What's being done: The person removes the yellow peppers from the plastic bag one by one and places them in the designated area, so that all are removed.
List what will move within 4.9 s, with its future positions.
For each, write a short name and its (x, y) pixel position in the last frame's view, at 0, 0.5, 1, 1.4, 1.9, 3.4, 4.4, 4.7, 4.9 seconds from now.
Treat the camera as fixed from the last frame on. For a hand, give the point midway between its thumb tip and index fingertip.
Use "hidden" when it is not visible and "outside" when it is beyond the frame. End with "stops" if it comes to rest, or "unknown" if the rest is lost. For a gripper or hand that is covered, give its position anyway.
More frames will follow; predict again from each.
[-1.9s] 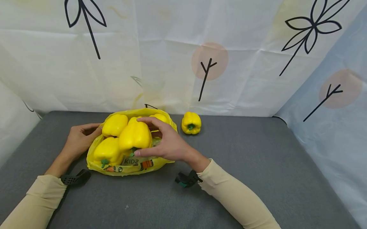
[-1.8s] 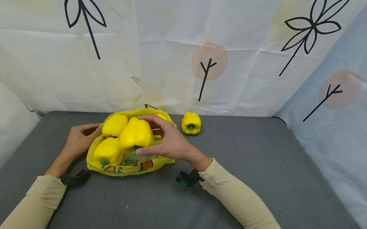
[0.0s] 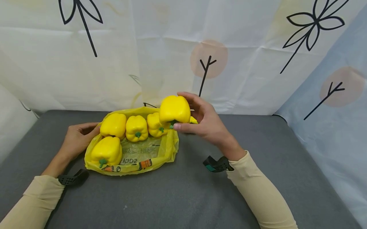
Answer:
yellow bell pepper: (175, 111) (199, 106) (212, 102) (216, 101) (219, 102) (212, 119) (211, 121) stops
right hand: (175, 109) (200, 103) (215, 98) (219, 98) (220, 99) (212, 115) (211, 117) stops

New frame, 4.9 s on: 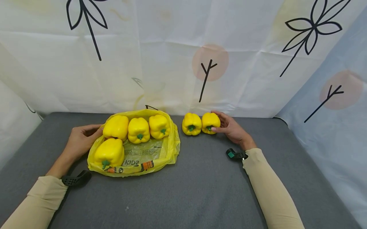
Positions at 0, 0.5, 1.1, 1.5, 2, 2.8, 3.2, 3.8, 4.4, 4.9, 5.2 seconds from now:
right hand: (211, 120) (211, 120) (211, 119) (211, 119) (212, 118) (217, 111) (217, 108) (216, 106) (211, 108) (205, 111) (198, 112)

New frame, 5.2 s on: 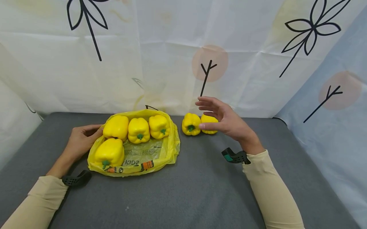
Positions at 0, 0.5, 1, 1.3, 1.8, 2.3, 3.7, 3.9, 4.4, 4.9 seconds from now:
right hand: (198, 112) (181, 111) (166, 110) (157, 111) (143, 113) (133, 115) (115, 138) (114, 142) (112, 145) (111, 148)

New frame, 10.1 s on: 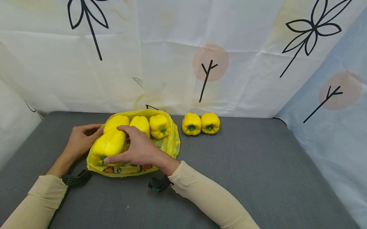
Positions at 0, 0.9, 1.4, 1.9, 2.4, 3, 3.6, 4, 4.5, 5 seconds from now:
yellow bell pepper: hidden (109, 144) (110, 143) (110, 143) (110, 142) (110, 141) (112, 136) (115, 132) (118, 129) (121, 126)

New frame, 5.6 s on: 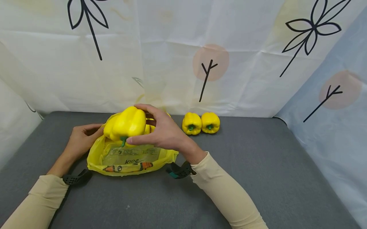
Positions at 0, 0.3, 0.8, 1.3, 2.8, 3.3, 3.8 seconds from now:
yellow bell pepper: (128, 125) (142, 124) (169, 124) (190, 120) (233, 102) (237, 105) (238, 111)
right hand: (130, 122) (143, 121) (169, 121) (192, 116) (236, 98) (241, 100) (240, 107)

